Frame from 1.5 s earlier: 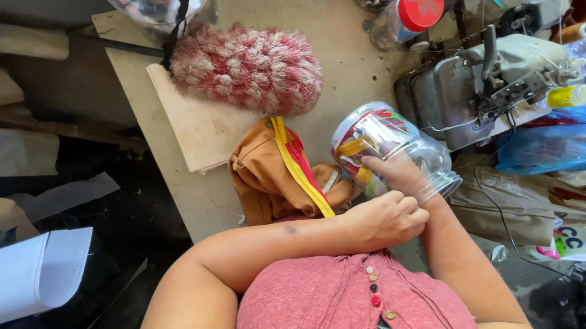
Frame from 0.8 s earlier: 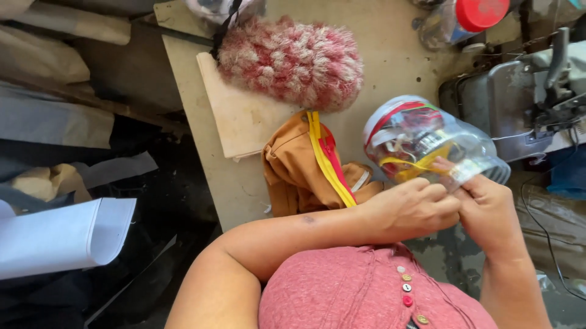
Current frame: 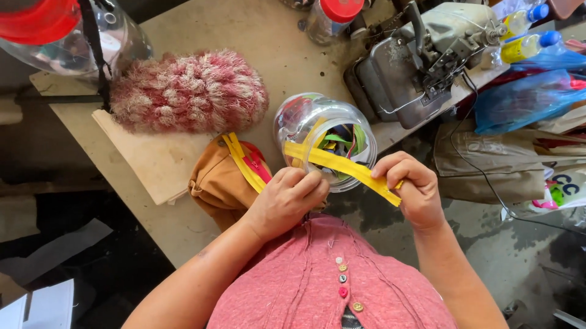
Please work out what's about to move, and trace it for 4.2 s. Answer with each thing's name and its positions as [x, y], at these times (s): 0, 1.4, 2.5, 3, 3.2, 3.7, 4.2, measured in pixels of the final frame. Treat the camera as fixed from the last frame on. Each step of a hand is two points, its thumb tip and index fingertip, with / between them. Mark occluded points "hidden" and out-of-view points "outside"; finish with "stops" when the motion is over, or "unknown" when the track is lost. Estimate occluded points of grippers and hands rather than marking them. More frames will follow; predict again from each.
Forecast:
clear plastic jar of zippers: [325, 142] [318, 114] stops
tan garment: [224, 181] [224, 181] [253, 196] [247, 196] [242, 196] [245, 195] [250, 195]
red zipper: [258, 167] [258, 167] [268, 184] [277, 178] [266, 171] [254, 169] [265, 181]
yellow zipper: [244, 164] [260, 190] [261, 191] [191, 172] [125, 193] [197, 153] [219, 144]
yellow zipper: [343, 166] [413, 277] [243, 164] [176, 195] [137, 199] [184, 141] [212, 136]
left hand: [321, 190]/[324, 184] [249, 172]/[254, 170] [261, 176]/[238, 183] [173, 170]/[174, 161] [125, 172]/[124, 167] [215, 149]/[207, 142] [238, 148]/[225, 145]
right hand: [395, 182]/[394, 192] [494, 264]/[456, 242] [269, 209]/[274, 198] [277, 185]/[272, 182] [263, 175]/[258, 169] [259, 184]/[256, 177] [275, 194]/[275, 188]

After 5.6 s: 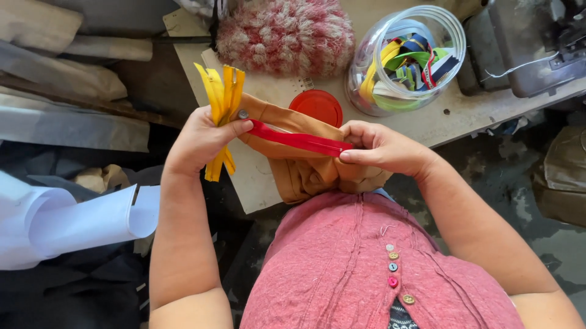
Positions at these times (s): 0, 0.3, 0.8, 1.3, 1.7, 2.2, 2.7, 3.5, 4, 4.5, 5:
tan garment: [307, 154] [306, 146] [307, 138] [306, 137] [309, 140] [304, 144] [315, 146] stops
red zipper: [300, 141] [307, 119] [309, 109] [305, 105] [305, 106] [306, 111] [312, 111] stops
yellow zipper: [227, 119] [248, 94] [262, 82] [246, 82] [246, 91] [255, 94] [274, 91] [281, 94] [280, 96] [281, 94] [257, 76]
yellow zipper: [216, 114] [241, 86] [257, 75] [239, 78] [231, 93] [243, 84] [262, 87] [269, 90] [269, 92] [269, 88] [240, 75]
olive green zipper: hidden hidden hidden hidden hidden hidden hidden hidden [402, 49] outside [522, 37]
left hand: [253, 125]/[247, 120] [270, 94]/[268, 91] [275, 90]/[272, 85] [252, 70]/[253, 71] [245, 78]/[248, 74] [262, 81]/[269, 80] [277, 89]/[286, 94] [284, 91]/[288, 91] [284, 93]/[287, 92] [286, 93]/[289, 96] [262, 85]/[268, 81]
right hand: [338, 157]/[330, 146] [333, 149]/[327, 136] [333, 137]/[335, 130] [332, 133]/[334, 127] [331, 134]/[334, 124] [330, 135]/[334, 126] [362, 142]/[352, 122] [390, 81]/[382, 79] [416, 40]/[408, 41] outside outside

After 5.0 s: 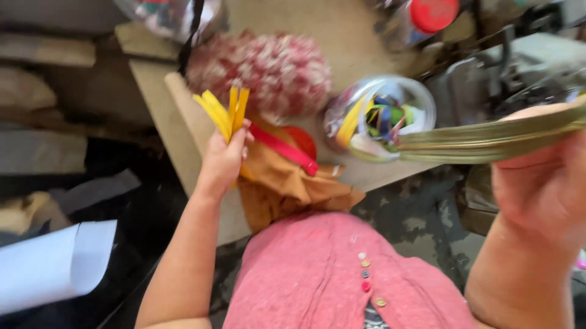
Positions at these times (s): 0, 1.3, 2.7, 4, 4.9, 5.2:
red zipper: [282, 149] [282, 149] [282, 149] [282, 149] [282, 149] [298, 158]
yellow zipper: [236, 119] [248, 151] [347, 82] [235, 113] [318, 97] [453, 97]
yellow zipper: [218, 116] [237, 135] [389, 89] [252, 103] [299, 88] [428, 98]
olive green zipper: [490, 143] [265, 143] [376, 48] hidden hidden [400, 132]
navy blue zipper: hidden [403, 118] [486, 113] hidden hidden hidden
left hand: [242, 129]/[248, 124] [268, 145]/[266, 163] [404, 104]/[384, 105] [262, 113]/[266, 112] [323, 106]/[351, 100] [284, 154]/[286, 147]
right hand: [580, 134]/[571, 98] [409, 143]/[397, 135] [536, 86]/[528, 72] [379, 130]/[378, 135] [346, 149]/[343, 154] [443, 144]/[434, 145]

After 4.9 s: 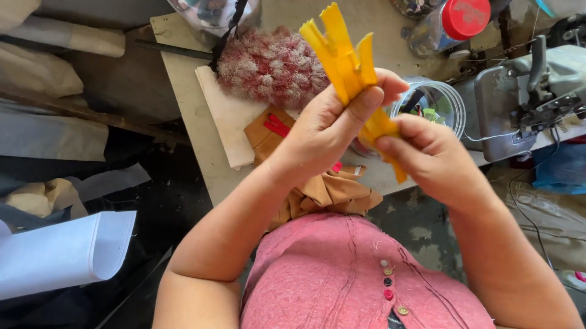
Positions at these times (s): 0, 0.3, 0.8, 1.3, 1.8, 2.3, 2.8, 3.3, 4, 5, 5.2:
red zipper: [279, 128] [318, 153] [299, 144] [302, 151] [304, 124] [452, 144] [397, 147] [387, 139] stops
yellow zipper: [359, 87] [493, 94] [493, 120] [481, 111] [468, 128] [504, 139] [469, 134] [369, 142] [327, 168] [315, 170] [316, 171]
yellow zipper: [341, 78] [466, 94] [471, 109] [462, 108] [455, 163] [480, 170] [449, 159] [388, 150] [334, 166] [319, 171] [308, 159]
left hand: [374, 93]/[399, 89] [308, 147]/[309, 141] [303, 155]/[311, 156] [303, 163]/[312, 162] [318, 127]/[322, 123] [453, 123]/[454, 131] [456, 132]/[458, 126] [370, 127]/[364, 149] [321, 171]/[322, 142] [295, 142]/[276, 109] [285, 143]/[269, 110]
right hand: [379, 142]/[375, 147] [479, 140]/[469, 141] [487, 142]/[478, 142] [476, 134]/[472, 137] [465, 139]/[465, 133] [494, 159]/[498, 158] [465, 152]/[462, 143] [384, 172]/[378, 168] [341, 192]/[330, 178] [327, 188]/[318, 181] [343, 192]/[336, 186]

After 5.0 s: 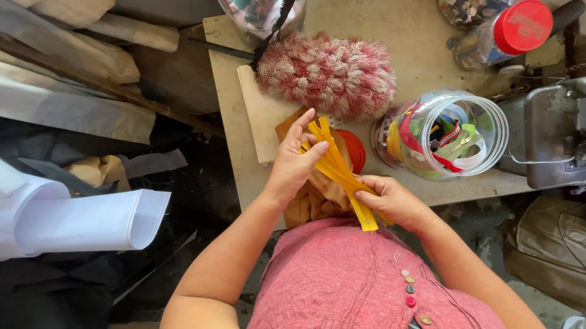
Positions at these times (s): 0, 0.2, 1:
yellow zipper: [341, 174] [342, 176] [337, 155]
yellow zipper: [344, 175] [335, 162] [353, 173]
left hand: [323, 144]/[309, 111] [314, 144]/[302, 111] [305, 130]/[301, 110]
right hand: [351, 194]/[342, 185] [366, 199]/[361, 193] [395, 202]/[386, 201]

